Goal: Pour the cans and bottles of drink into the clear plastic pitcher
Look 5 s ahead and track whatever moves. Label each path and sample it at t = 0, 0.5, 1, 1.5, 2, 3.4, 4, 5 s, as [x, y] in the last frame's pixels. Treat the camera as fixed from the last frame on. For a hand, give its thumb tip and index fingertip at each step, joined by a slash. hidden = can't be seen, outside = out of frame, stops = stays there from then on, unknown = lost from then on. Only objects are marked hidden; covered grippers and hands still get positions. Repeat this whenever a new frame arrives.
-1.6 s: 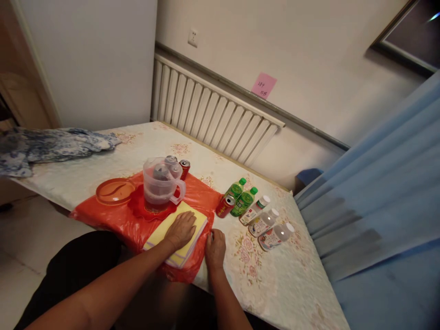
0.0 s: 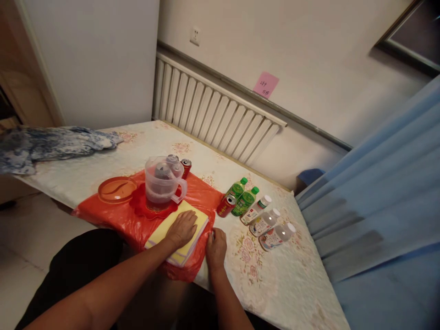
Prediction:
right hand: [213, 233]/[210, 231] [198, 240]/[196, 228] stops

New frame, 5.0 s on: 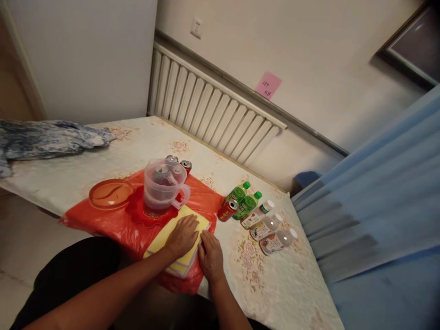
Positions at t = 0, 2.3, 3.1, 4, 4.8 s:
red drink can with yellow lettering: hidden hidden [200, 218] [192, 222] [189, 225]
left hand: [195, 231]/[199, 224] [186, 234]/[193, 234] [191, 236]/[195, 212] [191, 235]/[195, 214] [185, 240]/[193, 217]
right hand: [202, 245]/[199, 234] [185, 177]/[186, 167] [200, 223]/[201, 203] [197, 214]/[199, 209] [192, 215]/[194, 214]

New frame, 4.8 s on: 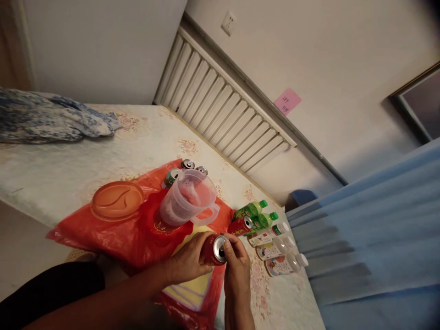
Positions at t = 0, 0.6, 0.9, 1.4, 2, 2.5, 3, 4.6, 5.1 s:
clear plastic pitcher: [187, 200] [187, 201] [185, 198] [219, 187] [237, 223] [232, 231] [230, 229] [228, 225] [228, 225]
red drink can with yellow lettering: [215, 249] [208, 261] [203, 265] [201, 252] [191, 211] stops
left hand: [206, 265]/[215, 237] [196, 288]/[210, 250] [186, 299]/[205, 256] [185, 279]/[205, 244] [185, 227]/[190, 206] [183, 223]/[189, 201] [183, 222]/[188, 202] stops
right hand: [225, 241]/[223, 238] [224, 213]/[208, 213] [217, 200]/[210, 218] [258, 184]/[258, 200] [273, 203]/[278, 223] [261, 207]/[256, 208] [253, 203]/[249, 204] [245, 197]/[242, 199] [243, 197]/[242, 200]

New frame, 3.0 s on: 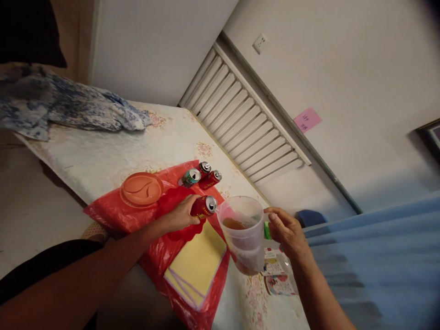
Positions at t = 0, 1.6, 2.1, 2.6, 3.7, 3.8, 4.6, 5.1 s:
right hand: [269, 213]/[263, 214] [262, 206]/[257, 207] stops

